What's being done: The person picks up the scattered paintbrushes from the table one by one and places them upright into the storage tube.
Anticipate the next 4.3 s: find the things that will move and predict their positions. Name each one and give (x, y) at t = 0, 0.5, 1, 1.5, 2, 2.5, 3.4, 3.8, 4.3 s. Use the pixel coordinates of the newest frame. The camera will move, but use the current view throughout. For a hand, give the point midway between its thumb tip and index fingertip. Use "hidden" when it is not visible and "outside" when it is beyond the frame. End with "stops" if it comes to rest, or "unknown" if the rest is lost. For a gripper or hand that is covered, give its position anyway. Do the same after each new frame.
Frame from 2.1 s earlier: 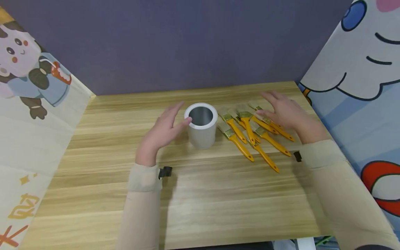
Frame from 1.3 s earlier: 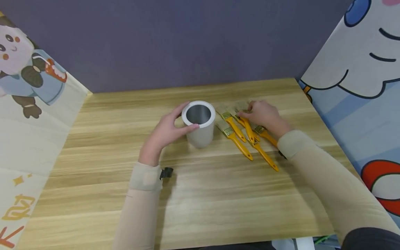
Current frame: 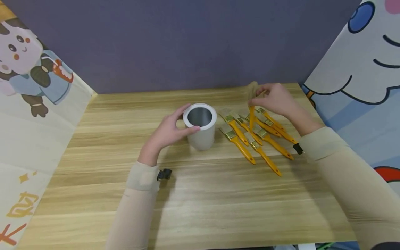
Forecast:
yellow-handled paintbrush: (252, 108) (237, 79) (200, 106) (191, 113) (189, 113) (189, 114) (201, 121) stops
right hand: (253, 98) (240, 73) (200, 98) (195, 115) (193, 116) (196, 111) (263, 102) (265, 108) (273, 109)

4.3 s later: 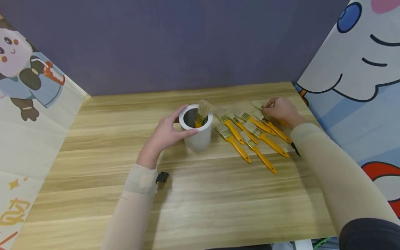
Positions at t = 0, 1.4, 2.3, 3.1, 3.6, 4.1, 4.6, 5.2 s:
yellow-handled paintbrush: (268, 111) (246, 70) (204, 110) (201, 113) (201, 116) stops
right hand: (267, 109) (247, 68) (206, 110) (201, 110) (207, 105) (248, 93) (269, 113) (268, 119)

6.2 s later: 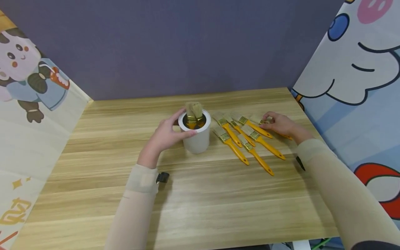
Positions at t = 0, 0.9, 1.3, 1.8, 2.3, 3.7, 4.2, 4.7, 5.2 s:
yellow-handled paintbrush: (273, 124) (255, 91) (214, 85) (199, 112) (199, 118) (201, 122) stops
right hand: (264, 124) (257, 87) (217, 82) (201, 108) (201, 117) (228, 95) (255, 117) (258, 134) (258, 137)

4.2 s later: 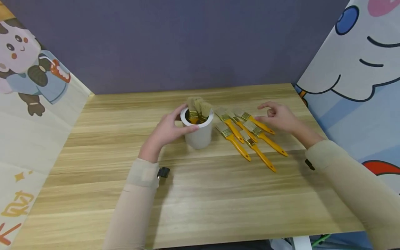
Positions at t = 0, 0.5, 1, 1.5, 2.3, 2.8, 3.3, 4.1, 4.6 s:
yellow-handled paintbrush: (263, 136) (263, 136) (265, 137) (264, 136) (260, 104) (220, 80) (198, 110) (199, 113) (198, 113)
right hand: (258, 113) (261, 130) (261, 134) (259, 134) (267, 104) (226, 77) (200, 105) (201, 107) (202, 109)

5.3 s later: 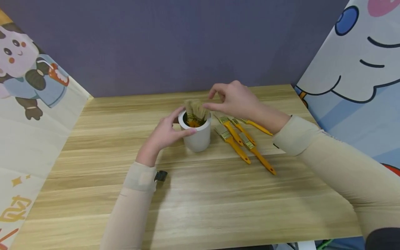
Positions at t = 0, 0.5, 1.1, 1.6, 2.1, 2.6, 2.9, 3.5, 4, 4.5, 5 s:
yellow-handled paintbrush: (251, 123) (251, 123) (251, 123) (252, 122) (251, 122) (251, 122) (251, 122) (247, 89) (192, 94) (186, 116) (187, 116)
right hand: (209, 104) (241, 102) (247, 115) (245, 118) (244, 119) (244, 119) (244, 119) (247, 84) (193, 88) (190, 116) (191, 111)

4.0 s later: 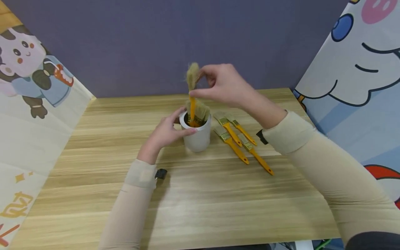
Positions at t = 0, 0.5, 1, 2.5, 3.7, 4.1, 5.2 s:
yellow-handled paintbrush: (193, 94) (186, 116) (188, 116) (189, 120) (189, 120) (189, 120) hidden
yellow-handled paintbrush: (229, 141) (229, 141) (229, 141) (230, 141) (237, 135) (238, 110) (193, 117)
narrow yellow-handled paintbrush: (239, 127) hidden hidden hidden (242, 120) (246, 121) (246, 121)
right hand: (194, 89) (191, 116) (191, 111) (228, 140) (235, 134) (240, 107) (194, 114)

